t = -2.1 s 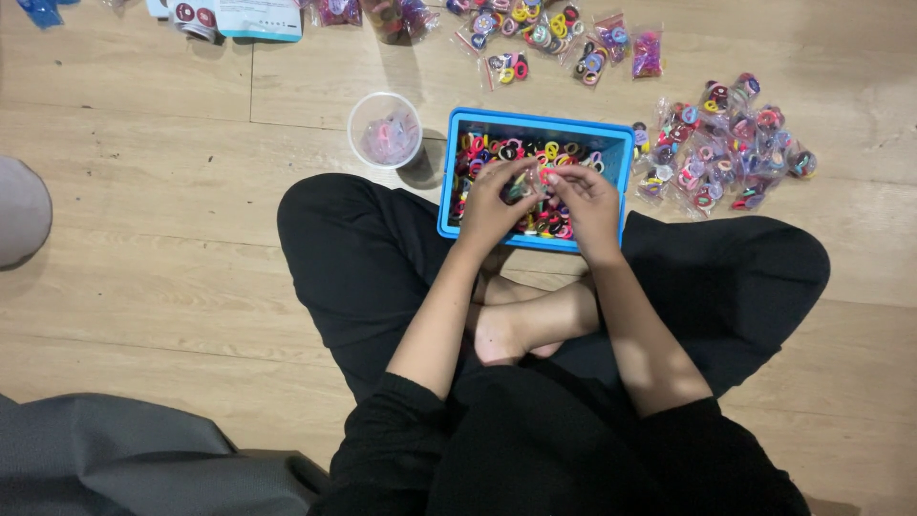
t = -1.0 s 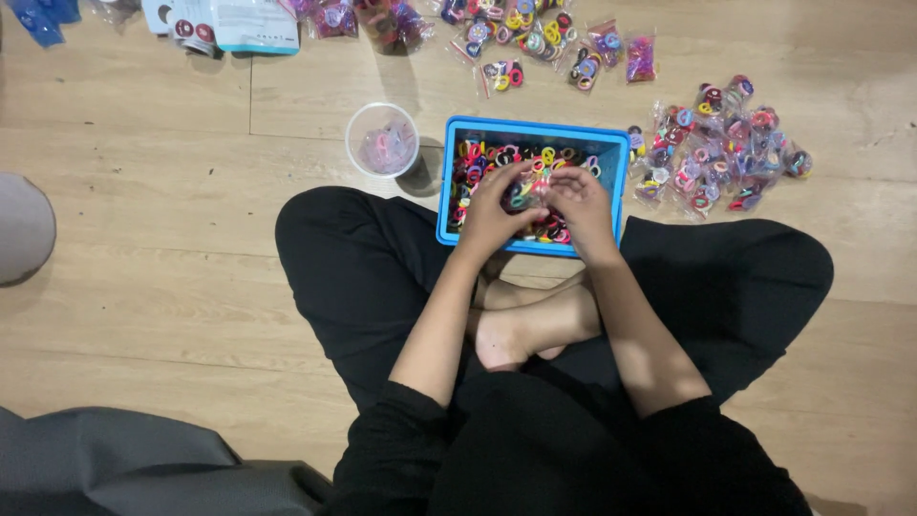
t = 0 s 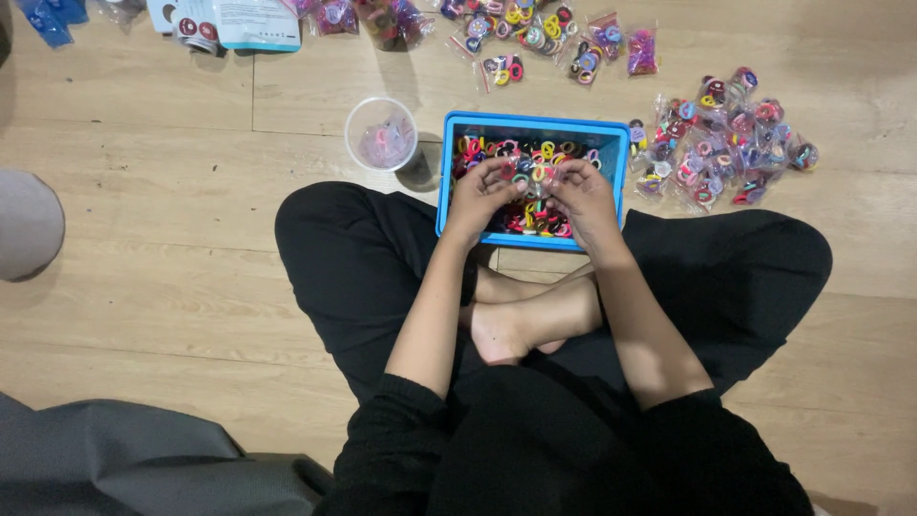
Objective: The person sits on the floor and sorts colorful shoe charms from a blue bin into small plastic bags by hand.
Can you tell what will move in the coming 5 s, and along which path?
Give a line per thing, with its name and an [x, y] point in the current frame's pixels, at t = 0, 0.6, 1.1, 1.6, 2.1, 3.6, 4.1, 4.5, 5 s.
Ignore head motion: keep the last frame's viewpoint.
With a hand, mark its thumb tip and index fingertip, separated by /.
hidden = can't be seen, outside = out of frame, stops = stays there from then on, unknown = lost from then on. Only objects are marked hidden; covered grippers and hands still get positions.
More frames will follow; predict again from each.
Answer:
small clear zip bag of hair ties: [534, 179] [528, 174] [527, 174] [525, 174] [523, 172] [478, 179] stops
left hand: [524, 187]/[511, 159] [516, 179]/[504, 155] [524, 183]/[512, 155] [522, 183]/[509, 156] [528, 184]/[505, 146] [441, 162]/[486, 152] [437, 149]/[488, 145] stops
right hand: [545, 183]/[559, 169] [539, 191]/[548, 166] [541, 182]/[544, 164] [538, 187]/[540, 167] [539, 184]/[544, 168] [542, 211]/[532, 200] [553, 200]/[545, 192] [544, 212]/[543, 204] [543, 210]/[544, 203]

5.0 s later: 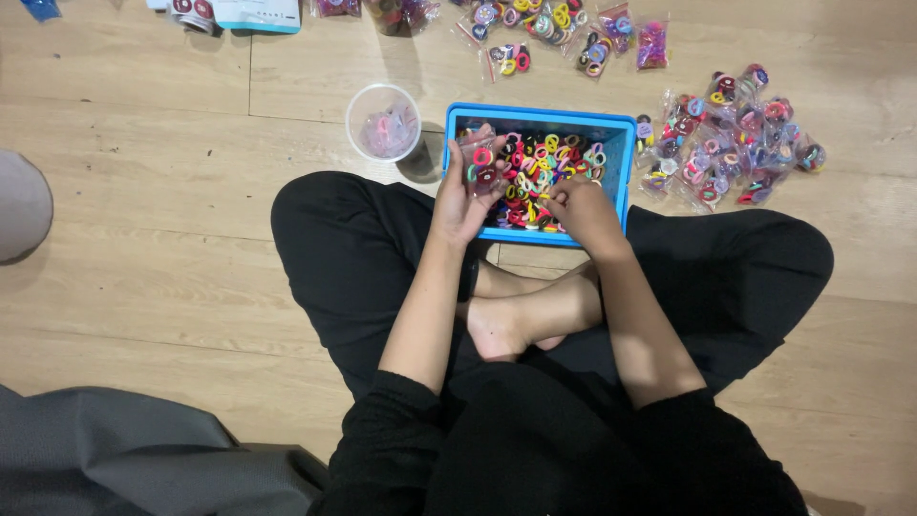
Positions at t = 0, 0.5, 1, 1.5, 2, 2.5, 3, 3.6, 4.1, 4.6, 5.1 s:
small clear zip bag of hair ties: [484, 166] [504, 168] [520, 175] [527, 184] [529, 174] [537, 178] [537, 179] [540, 185] [539, 186] [501, 168] [487, 164]
left hand: [449, 138]/[491, 135] [487, 154]/[501, 136] [547, 197]/[532, 151] [547, 201]/[542, 159] [541, 190]/[513, 137] [530, 184]/[512, 135] [529, 177]/[512, 137] [532, 180]/[517, 137] [551, 209]/[554, 168] [530, 177]/[503, 133] [521, 168]/[494, 133]
right hand: [548, 204]/[550, 197] [553, 181]/[566, 166] [565, 169]/[566, 157] [549, 179]/[548, 168] [559, 172]/[566, 156] [557, 181]/[560, 168] [551, 184]/[555, 166] [544, 178]/[551, 171] [546, 184]/[558, 174] [529, 189]/[528, 175] [527, 201]/[521, 182]

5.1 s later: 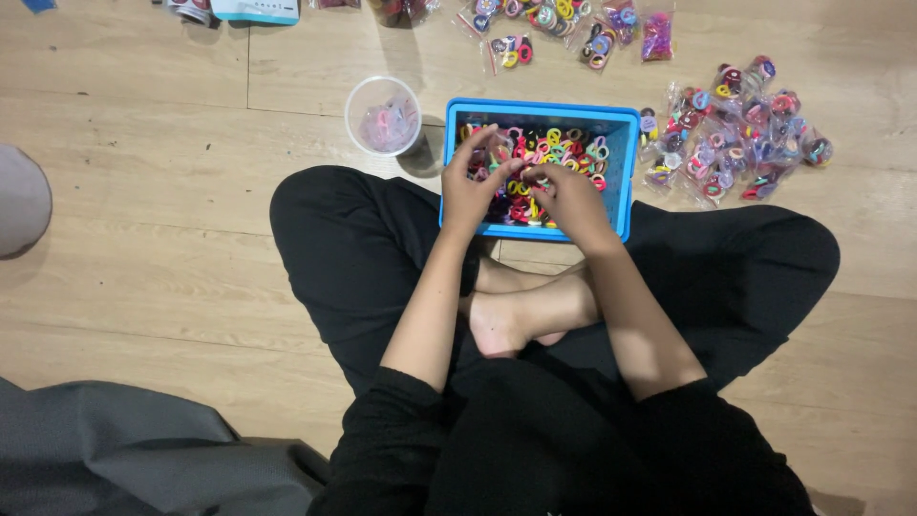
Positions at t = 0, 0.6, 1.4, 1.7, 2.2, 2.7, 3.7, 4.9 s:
small clear zip bag of hair ties: [490, 158] [495, 162] [512, 170] [514, 173] [523, 184] [532, 185] [548, 175] [545, 177]
left hand: [524, 162]/[497, 126] [533, 171]/[503, 128] [541, 191]/[524, 137] [541, 195]/[533, 147] [543, 204]/[546, 159] [548, 209]/[549, 158] [530, 182]/[524, 150] [525, 179]/[512, 146]
right hand: [530, 196]/[524, 176] [541, 175]/[537, 158] [559, 166]/[559, 158] [550, 169]/[551, 164] [544, 179]/[554, 171] [545, 177]/[549, 161] [563, 177]/[576, 165] [563, 178]/[571, 167]

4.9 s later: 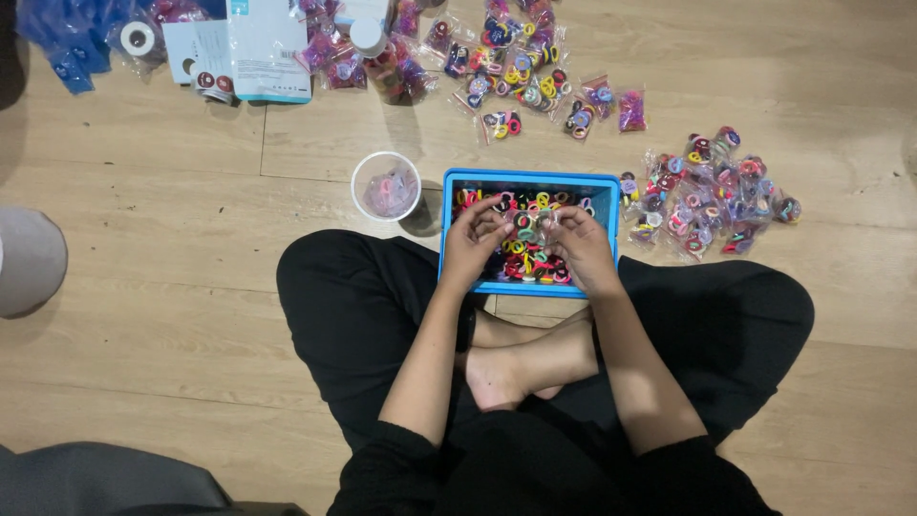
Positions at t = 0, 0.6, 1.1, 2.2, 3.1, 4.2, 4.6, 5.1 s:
small clear zip bag of hair ties: [530, 225] [521, 225] [519, 226] [514, 229] [532, 227] [515, 224] [491, 212] [497, 215]
left hand: [511, 227]/[498, 198] [522, 236]/[504, 196] [524, 234]/[506, 199] [520, 235]/[513, 211] [540, 246]/[527, 195] [535, 238]/[522, 207] [516, 217]/[495, 193] [513, 219]/[500, 197]
right hand: [547, 225]/[553, 216] [542, 236]/[545, 214] [540, 231]/[543, 220] [536, 238]/[539, 221] [547, 223]/[551, 212] [548, 218]/[556, 199] [562, 232]/[563, 206] [537, 238]/[534, 218]

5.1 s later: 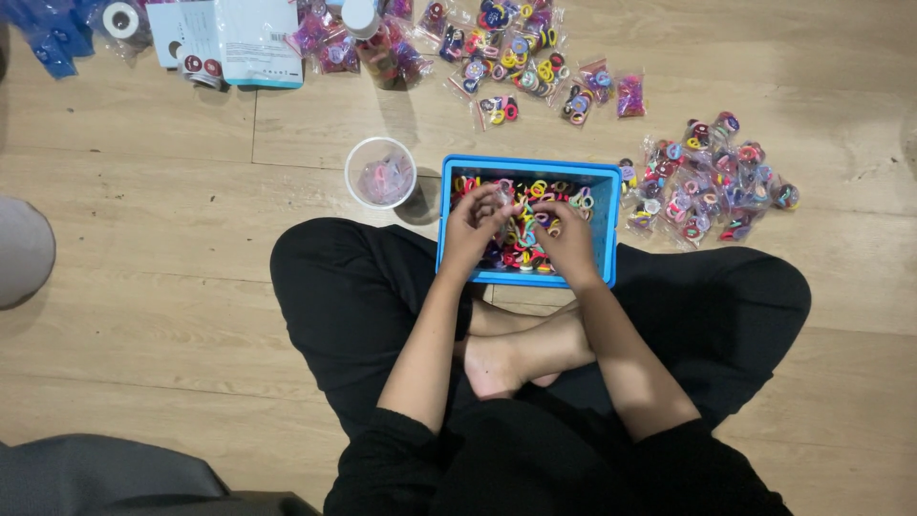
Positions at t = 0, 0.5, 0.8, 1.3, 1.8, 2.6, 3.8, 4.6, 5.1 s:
small clear zip bag of hair ties: [494, 205] [495, 206] [498, 207] [500, 211] [500, 217] [509, 225] [514, 230] [513, 221] [507, 223]
left hand: [511, 209]/[497, 187] [501, 200]/[500, 191] [510, 204]/[509, 193] [515, 209]/[514, 194] [525, 221]/[514, 192] [534, 243]/[528, 204] [533, 253]/[531, 202] [524, 228]/[522, 206] [510, 215]/[508, 200]
right hand: [535, 229]/[532, 208] [523, 240]/[514, 223] [521, 239]/[520, 226] [522, 232]/[524, 223] [529, 212]/[535, 203] [527, 223]/[528, 214] [525, 239]/[539, 215] [545, 216]/[549, 205] [534, 223]/[527, 216]

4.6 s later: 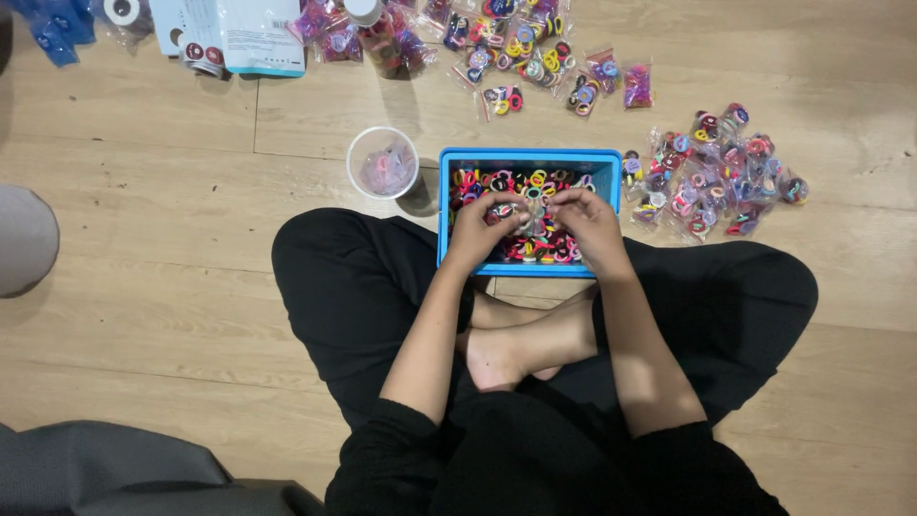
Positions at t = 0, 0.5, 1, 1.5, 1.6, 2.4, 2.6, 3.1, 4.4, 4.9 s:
small clear zip bag of hair ties: [519, 215] [514, 216] [512, 218] [515, 221] [515, 221] [515, 220] [519, 219] [701, 197] [841, 273] [841, 273]
left hand: [530, 222]/[528, 200] [516, 208]/[514, 193] [509, 196]/[509, 193] [528, 221]/[521, 204] [529, 221]/[521, 205] [528, 227]/[526, 202] [533, 238]/[532, 202] [539, 233]/[539, 199] [523, 219]/[529, 200] [445, 162]/[451, 150]
right hand: [551, 210]/[556, 198] [540, 217]/[533, 210] [513, 222]/[517, 217] [525, 213]/[526, 210] [522, 214]/[522, 210] [535, 210]/[529, 216] [538, 217]/[536, 210] [744, 211]/[737, 192] [773, 187]/[771, 183] [558, 197]/[555, 179]

